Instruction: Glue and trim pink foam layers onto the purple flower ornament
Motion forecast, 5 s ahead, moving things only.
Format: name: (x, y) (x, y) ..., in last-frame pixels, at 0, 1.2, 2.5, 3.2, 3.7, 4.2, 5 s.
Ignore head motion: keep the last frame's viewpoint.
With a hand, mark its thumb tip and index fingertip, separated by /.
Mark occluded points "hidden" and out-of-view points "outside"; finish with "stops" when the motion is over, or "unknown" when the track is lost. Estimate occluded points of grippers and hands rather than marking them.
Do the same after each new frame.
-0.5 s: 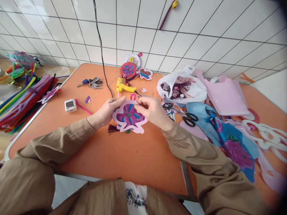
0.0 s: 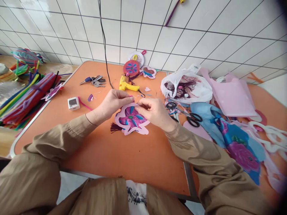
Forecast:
purple flower ornament with tassel: (131, 118) (132, 115) (144, 100) (147, 99) (141, 106) (138, 102) (140, 99)
pink foam butterfly outline: (132, 119) (133, 116) (145, 100) (148, 99) (142, 107) (139, 103) (141, 99)
left hand: (135, 98)/(130, 105) (135, 92)/(132, 104) (138, 105)/(142, 113) (139, 111)/(138, 115) (138, 100)/(135, 106) (135, 96)/(132, 103) (136, 95)/(134, 105)
right hand: (136, 107)/(140, 112) (137, 105)/(142, 110) (152, 84)/(157, 95) (155, 83)/(160, 93) (145, 92)/(151, 99) (144, 96)/(155, 103) (148, 92)/(160, 100)

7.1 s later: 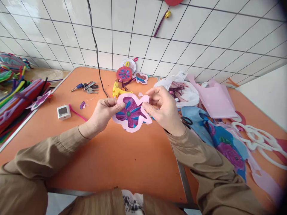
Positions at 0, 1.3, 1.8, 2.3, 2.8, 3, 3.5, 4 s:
pink foam butterfly outline: (131, 112) (131, 111) (131, 113) (131, 111) (130, 111) (130, 112) (131, 112) (129, 118)
right hand: (141, 104)/(147, 98) (146, 98)/(145, 107) (147, 101)/(146, 107) (148, 99)/(148, 108) (145, 99)/(146, 106) (139, 105)/(144, 107) (141, 103)/(145, 108) (139, 109)/(141, 113)

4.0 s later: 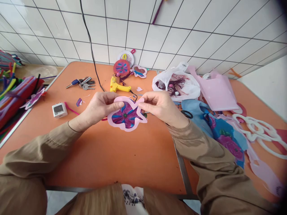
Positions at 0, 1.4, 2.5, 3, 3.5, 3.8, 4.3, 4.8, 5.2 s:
pink foam butterfly outline: (126, 114) (124, 117) (125, 119) (125, 120) (126, 116) stops
left hand: (128, 104)/(124, 106) (129, 109)/(119, 114) (129, 108)/(119, 116) (131, 109)/(118, 117) unknown
right hand: (137, 104)/(139, 108) (134, 105)/(139, 111) (131, 111)/(134, 110) (131, 108)/(136, 114) (134, 105)/(138, 111) (134, 104)/(140, 111) (134, 105)/(140, 111) (134, 106)/(137, 112) (134, 106)/(137, 112)

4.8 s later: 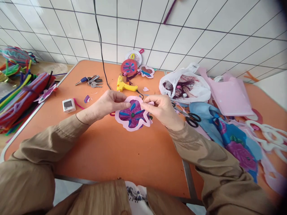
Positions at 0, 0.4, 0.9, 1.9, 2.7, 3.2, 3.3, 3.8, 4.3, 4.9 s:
purple flower ornament with tassel: (132, 114) (132, 114) (133, 114) (133, 110) (141, 108) (131, 112) (131, 113) (131, 121) (133, 111) (134, 111)
pink foam butterfly outline: (132, 113) (133, 114) (133, 113) (134, 110) (142, 108) (131, 112) (132, 113) (132, 121) (135, 112) (136, 111)
left hand: (133, 107)/(131, 107) (124, 92)/(124, 92) (130, 109)/(131, 87) (133, 105)/(124, 110) (130, 103)/(130, 108) (132, 103)/(124, 107) (133, 105)/(124, 109) (134, 114)/(130, 114) (133, 105)/(129, 105) (133, 98)/(130, 104)
right hand: (141, 104)/(144, 111) (142, 104)/(144, 111) (141, 104)/(144, 111) (147, 101)/(151, 109) (150, 102)/(146, 101) (143, 101)/(147, 109) (145, 100)/(145, 108) (138, 106)/(141, 112) (144, 99)/(146, 105) (144, 98)/(146, 104)

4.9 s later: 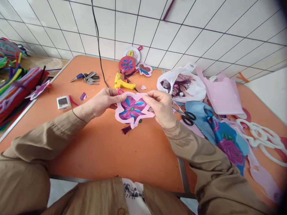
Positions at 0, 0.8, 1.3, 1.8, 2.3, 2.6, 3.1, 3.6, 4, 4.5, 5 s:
purple flower ornament with tassel: (132, 109) (134, 107) (133, 106) (126, 115) (131, 107) (131, 109) (130, 122) (133, 119) (135, 119) (135, 118) (134, 122)
pink foam butterfly outline: (134, 109) (135, 107) (135, 106) (128, 115) (132, 107) (131, 109) (130, 123) (135, 121) (139, 118) (138, 118) (137, 122)
left hand: (132, 96)/(128, 102) (133, 104)/(127, 107) (132, 101)/(128, 106) (130, 110)/(127, 113) (126, 97)/(123, 107) (129, 106)/(126, 110) (130, 110)/(125, 116) (127, 114)/(124, 114) (131, 134)/(126, 134) (126, 125)/(129, 123) (126, 124)/(128, 124)
right hand: (142, 96)/(144, 102) (144, 94)/(146, 99) (143, 93)/(146, 98) (139, 99)/(135, 101) (137, 101)/(140, 105) (143, 101)/(140, 97) (132, 132)/(133, 133) (135, 124)/(134, 128) (135, 130)/(135, 130) (136, 127)/(135, 131) (135, 132)/(133, 137)

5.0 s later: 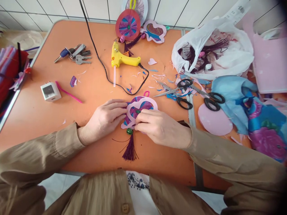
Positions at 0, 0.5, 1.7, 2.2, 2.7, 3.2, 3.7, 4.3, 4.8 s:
pink foam butterfly outline: (141, 112) (141, 114) (140, 117) (139, 117) (138, 116) stops
left hand: (127, 115)/(130, 114) (123, 124)/(127, 112) (124, 126)/(132, 110) (124, 126)/(131, 106) (125, 127)/(132, 106) (125, 127)/(128, 105) (126, 129)/(125, 104) (125, 125)/(129, 105) (125, 125)/(131, 112)
right hand: (139, 124)/(136, 129) (135, 125)/(130, 125) (133, 126)/(126, 124) (133, 127)/(125, 125) (133, 127)/(124, 124) (133, 125)/(124, 122) (133, 125)/(123, 123) (138, 120)/(129, 117) (141, 112)/(132, 111)

